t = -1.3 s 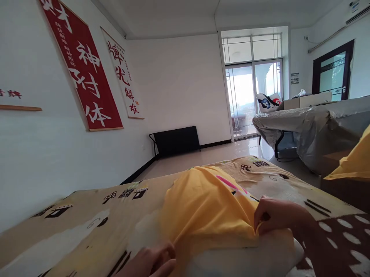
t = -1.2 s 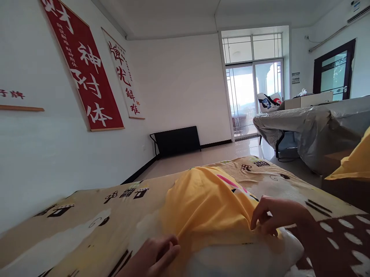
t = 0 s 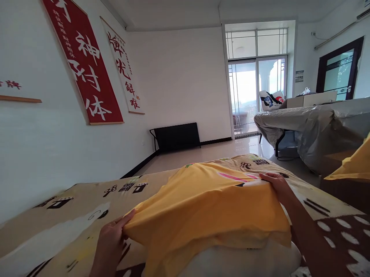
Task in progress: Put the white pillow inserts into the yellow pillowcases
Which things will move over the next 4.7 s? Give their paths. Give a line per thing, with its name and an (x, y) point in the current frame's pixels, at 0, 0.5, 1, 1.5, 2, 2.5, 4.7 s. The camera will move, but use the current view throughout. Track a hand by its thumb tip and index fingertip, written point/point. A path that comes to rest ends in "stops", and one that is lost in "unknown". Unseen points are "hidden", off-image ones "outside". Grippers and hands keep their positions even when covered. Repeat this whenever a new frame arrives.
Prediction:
yellow pillowcase: (211, 208) (212, 208) (209, 207) (211, 213) (212, 218) (209, 215) (207, 208)
right hand: (259, 176)/(264, 182) (252, 195)/(253, 193) (240, 192)/(241, 195) (237, 191)/(240, 196) (238, 199)/(239, 204) (232, 204)/(227, 202) outside/(229, 264)

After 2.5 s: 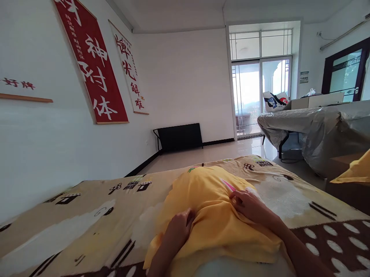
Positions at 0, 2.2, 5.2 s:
yellow pillowcase: (213, 214) (213, 206) (205, 186)
left hand: (194, 216)/(194, 223) (198, 272)/(209, 247) (153, 200)/(142, 187)
right hand: (236, 204)/(231, 202) outside/(234, 263) (261, 173)/(262, 161)

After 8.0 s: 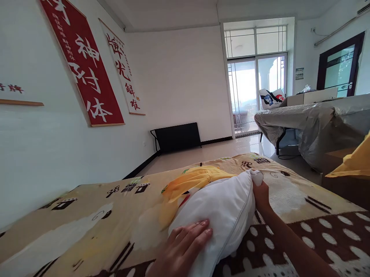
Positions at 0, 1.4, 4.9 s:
white pillow insert: (214, 215) (208, 232) (194, 234)
left hand: (205, 256)/(213, 236) (183, 233)/(188, 245) unknown
right hand: (248, 178)/(250, 181) (224, 221)/(228, 229) (219, 274)/(195, 250)

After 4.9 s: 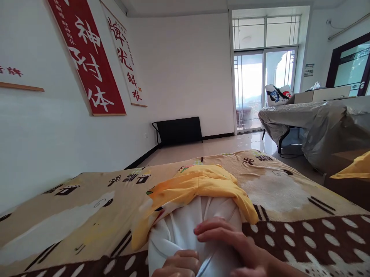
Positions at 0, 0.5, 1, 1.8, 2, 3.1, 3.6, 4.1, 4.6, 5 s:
yellow pillowcase: (197, 188) (197, 188) (197, 188) (201, 191) (201, 191) (201, 195) (201, 194) (203, 198) (207, 193) (203, 183)
white pillow insert: (195, 229) (199, 237) (210, 235) (207, 236) (206, 235) (210, 237) (207, 249) (216, 247) (222, 246) (207, 229)
right hand: (223, 274)/(197, 245) outside outside outside outside outside (206, 235)/(200, 243) unknown

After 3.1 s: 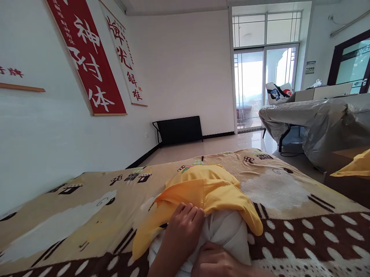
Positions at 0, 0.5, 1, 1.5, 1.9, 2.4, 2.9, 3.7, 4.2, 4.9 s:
yellow pillowcase: (201, 194) (201, 193) (203, 196) (207, 191) (204, 182) (200, 182) (201, 184) (206, 193) (212, 173) (214, 177)
white pillow insert: (211, 235) (208, 245) (217, 244) (223, 243) (207, 227) (204, 222) (205, 226) (199, 237) (211, 204) (227, 214)
left hand: (198, 214)/(202, 222) (198, 214)/(199, 218) (222, 233)/(223, 243) (213, 236)/(218, 224) (187, 207)/(186, 205) (184, 216)/(185, 202) (194, 213)/(191, 209) (222, 237)/(231, 225) (221, 231)/(225, 208) (216, 219)/(219, 210)
right hand: outside (207, 233)/(201, 240) unknown

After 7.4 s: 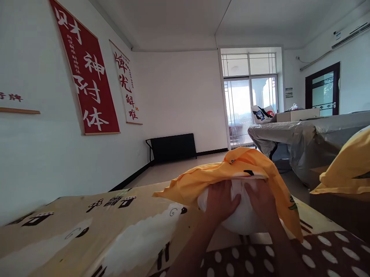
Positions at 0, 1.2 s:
yellow pillowcase: (237, 169) (151, 158)
white pillow insert: (240, 208) (177, 212)
left hand: (239, 197)/(232, 179) (163, 163)/(165, 154)
right hand: (248, 184)/(250, 177) (222, 199)/(229, 178)

